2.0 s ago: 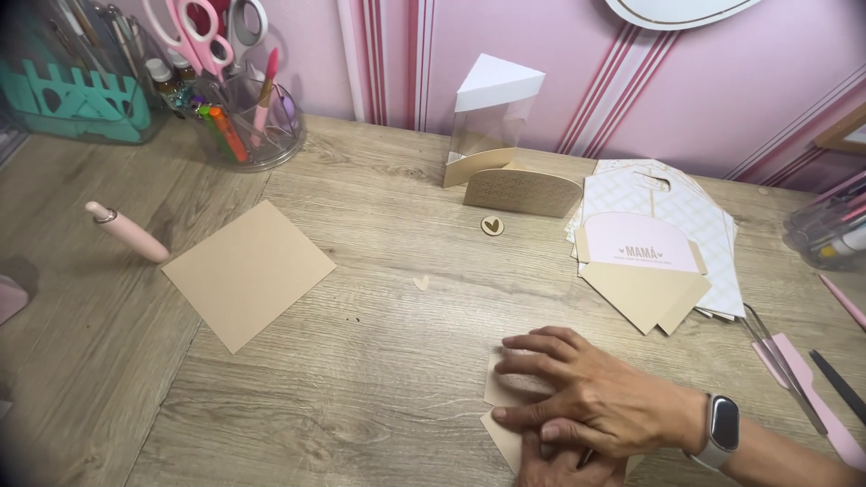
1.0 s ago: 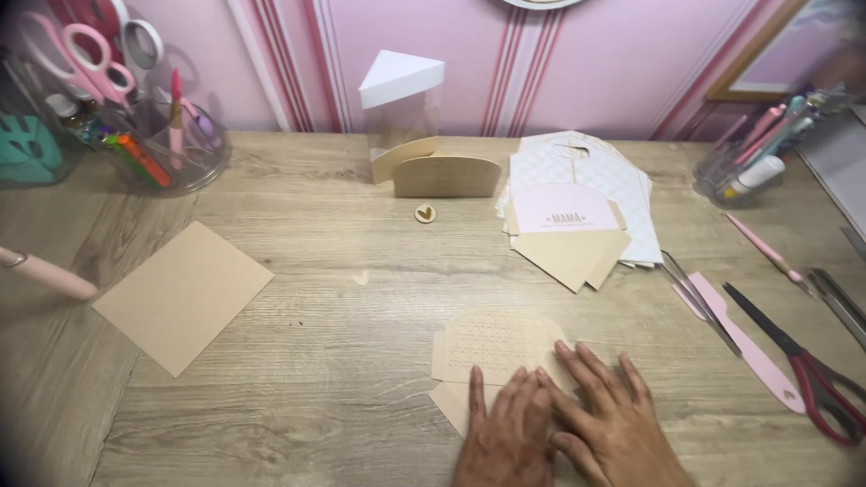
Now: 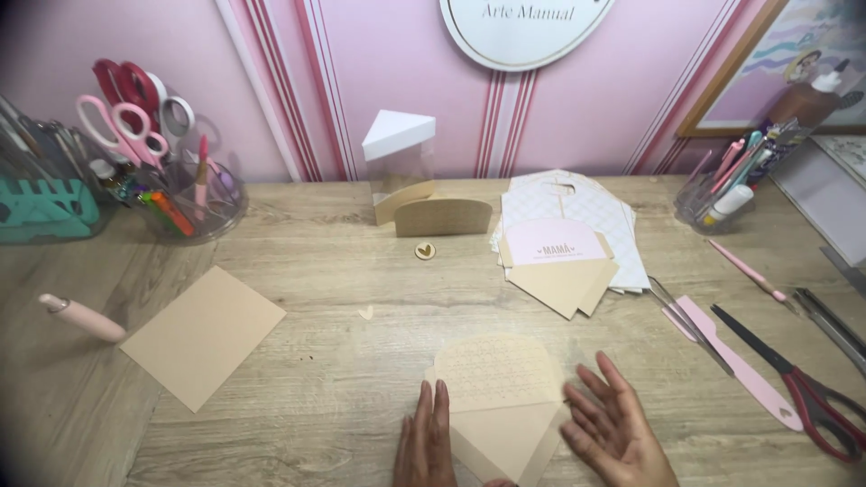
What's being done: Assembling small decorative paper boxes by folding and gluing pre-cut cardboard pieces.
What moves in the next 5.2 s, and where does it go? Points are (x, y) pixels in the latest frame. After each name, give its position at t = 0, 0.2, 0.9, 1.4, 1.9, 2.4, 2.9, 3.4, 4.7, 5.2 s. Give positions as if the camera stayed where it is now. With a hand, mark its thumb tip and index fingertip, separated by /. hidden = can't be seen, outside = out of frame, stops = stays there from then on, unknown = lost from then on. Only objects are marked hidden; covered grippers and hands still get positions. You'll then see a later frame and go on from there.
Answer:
embossed kraft cardboard box piece: (499, 406) (492, 412) (510, 396) (523, 384) (511, 382) (498, 381) (492, 403) (504, 387) (470, 404) (491, 404)
assembled triangular kraft box with arched back: (442, 218) (442, 218) (442, 218) (442, 218) (442, 218) (442, 218) (442, 218) (442, 218) (490, 213) (468, 213)
left hand: (521, 478)/(438, 389) (493, 472)/(424, 387) (454, 372)/(434, 321) (459, 356)/(444, 295) (499, 362)/(519, 324) (491, 368)/(492, 349) (507, 400)/(502, 377) (487, 403)/(479, 361) (469, 423)/(470, 377) (463, 399)/(456, 360)
right hand: (569, 430)/(600, 355) (587, 408)/(590, 355) unknown

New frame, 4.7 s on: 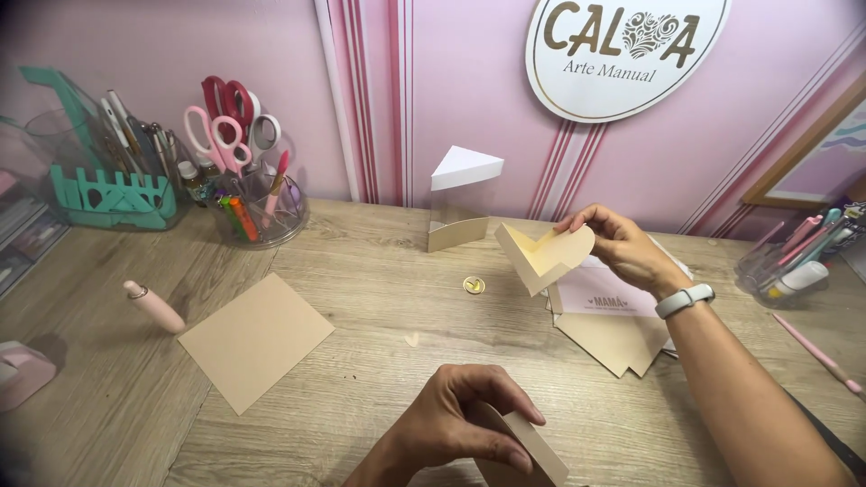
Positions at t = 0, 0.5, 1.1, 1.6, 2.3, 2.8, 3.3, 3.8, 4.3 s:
embossed kraft cardboard box piece: (525, 449) (546, 452) (534, 437) (557, 421) (550, 442) (544, 446) (545, 446) (544, 447) (544, 436)
assembled triangular kraft box with arched back: (545, 254) (522, 251) stops
white glue bottle with yellow tip: (798, 280) (798, 280) (798, 280) (798, 280) (740, 293) (611, 380) (610, 376) (614, 376) (685, 386)
left hand: (527, 468)/(529, 420) (518, 442)/(514, 400) (529, 429)/(517, 392) (521, 424)/(513, 405) (533, 414)/(533, 394) (531, 411)/(541, 392) (530, 413)/(538, 395) (531, 414)/(539, 398) (514, 392)/(517, 376)
right hand: (576, 235)/(575, 231) (562, 225)/(547, 210) (578, 452)/(569, 411) (802, 265)/(843, 259) (746, 295)/(745, 297) (597, 378)/(602, 376) (597, 377)/(601, 372) (602, 379)/(605, 375) (682, 382)/(681, 373)

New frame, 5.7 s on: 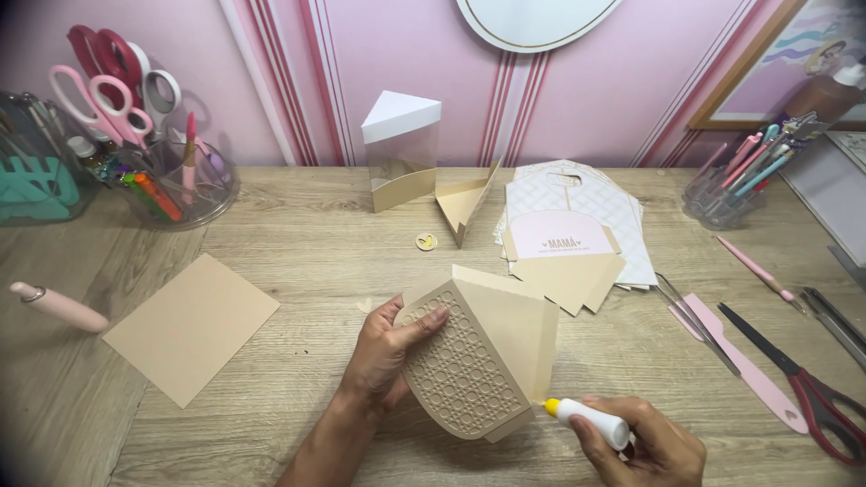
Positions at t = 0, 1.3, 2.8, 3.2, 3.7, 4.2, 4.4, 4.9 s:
embossed kraft cardboard box piece: (487, 352) (490, 350) (494, 391) (515, 381) (508, 373) (494, 373) (494, 388) (507, 383)
white glue bottle with yellow tip: (590, 421) (596, 417) (733, 199) stops
left hand: (438, 317)/(413, 294) (441, 314)/(415, 291) (471, 359)/(457, 340) (488, 385)/(480, 361) (522, 418)/(521, 414) (463, 419)/(408, 345) (452, 424)/(413, 350) (467, 484)/(467, 383)
right hand: (571, 412)/(587, 406) (579, 411)/(594, 405) (520, 369)/(495, 343) (535, 374)/(503, 359) (556, 405)/(525, 392) (522, 445)/(501, 433) (513, 465)/(491, 453) (500, 452)/(485, 447)

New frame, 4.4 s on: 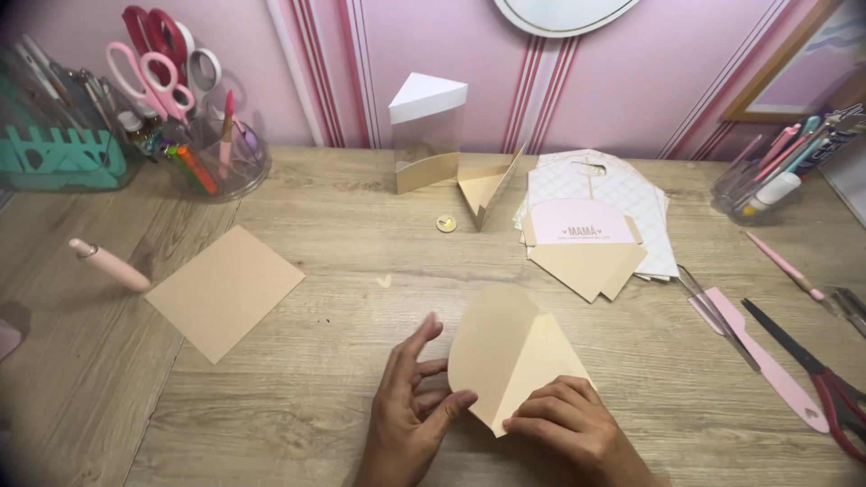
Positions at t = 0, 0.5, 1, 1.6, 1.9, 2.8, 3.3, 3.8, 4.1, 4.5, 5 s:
embossed kraft cardboard box piece: (514, 363) (527, 360) (544, 362) stops
left hand: (471, 394)/(437, 323) (484, 450)/(488, 356) (476, 428)/(504, 382) (477, 443)/(509, 390) (484, 427)/(510, 392) (484, 439)/(510, 392) (482, 443)/(517, 399) (475, 440)/(487, 374) (479, 437)/(484, 372) stops
right hand: (530, 436)/(508, 425) (517, 426)/(502, 421) (524, 426)/(498, 417) (514, 426)/(505, 418) (521, 424)/(506, 411) (515, 421)/(507, 420) (516, 427)/(508, 409) (509, 427)/(504, 426) stops

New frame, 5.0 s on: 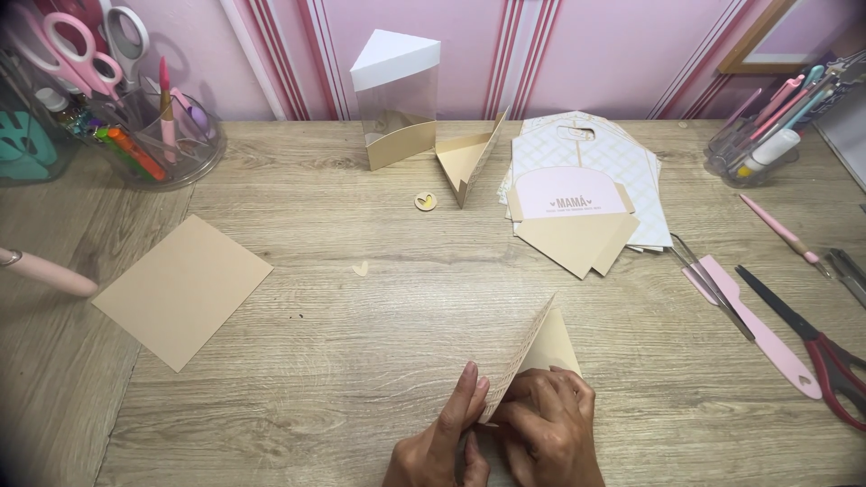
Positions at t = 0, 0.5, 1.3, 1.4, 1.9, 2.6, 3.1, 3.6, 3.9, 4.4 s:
embossed kraft cardboard box piece: (537, 352) (537, 351) (507, 335) (500, 318) (481, 308) (471, 295) (481, 297) (472, 297) (472, 298) (477, 292)
left hand: (467, 435)/(473, 372) (470, 436)/(472, 370) (457, 302)/(485, 278) (490, 359)/(515, 341) (530, 379)/(511, 364) (516, 346)/(508, 341) (528, 378)/(522, 352) (505, 347)/(511, 342) (515, 350)/(510, 345) (522, 349)/(518, 340)
right hand: (500, 420)/(496, 419) (499, 421)/(496, 418) (579, 329)/(556, 285) (578, 340)/(551, 292) (544, 344)/(521, 315) (542, 338)/(529, 324) (545, 349)/(544, 335) (573, 344)/(532, 329) (544, 332)/(533, 332) (543, 345)/(541, 315)

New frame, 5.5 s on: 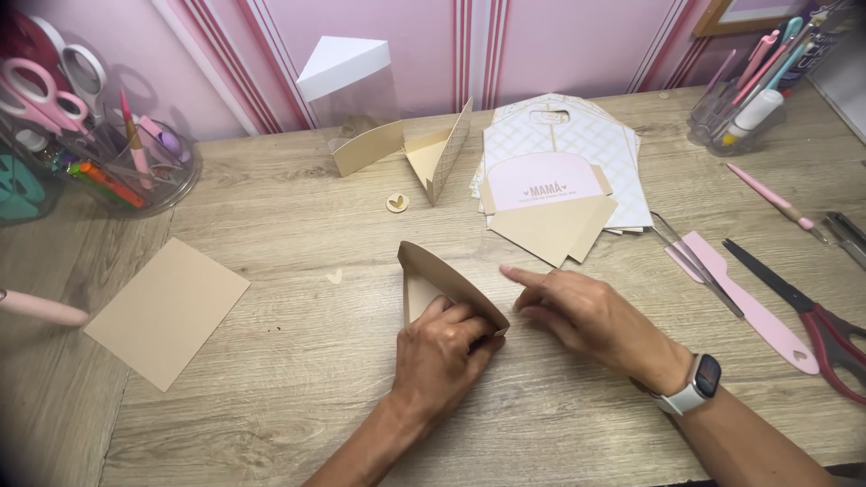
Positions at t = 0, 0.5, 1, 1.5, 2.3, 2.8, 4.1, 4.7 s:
right hand: (523, 318)/(504, 271) (513, 323)/(494, 287) (509, 322)/(490, 291) (509, 323)/(489, 293) (509, 323)/(494, 301) stops

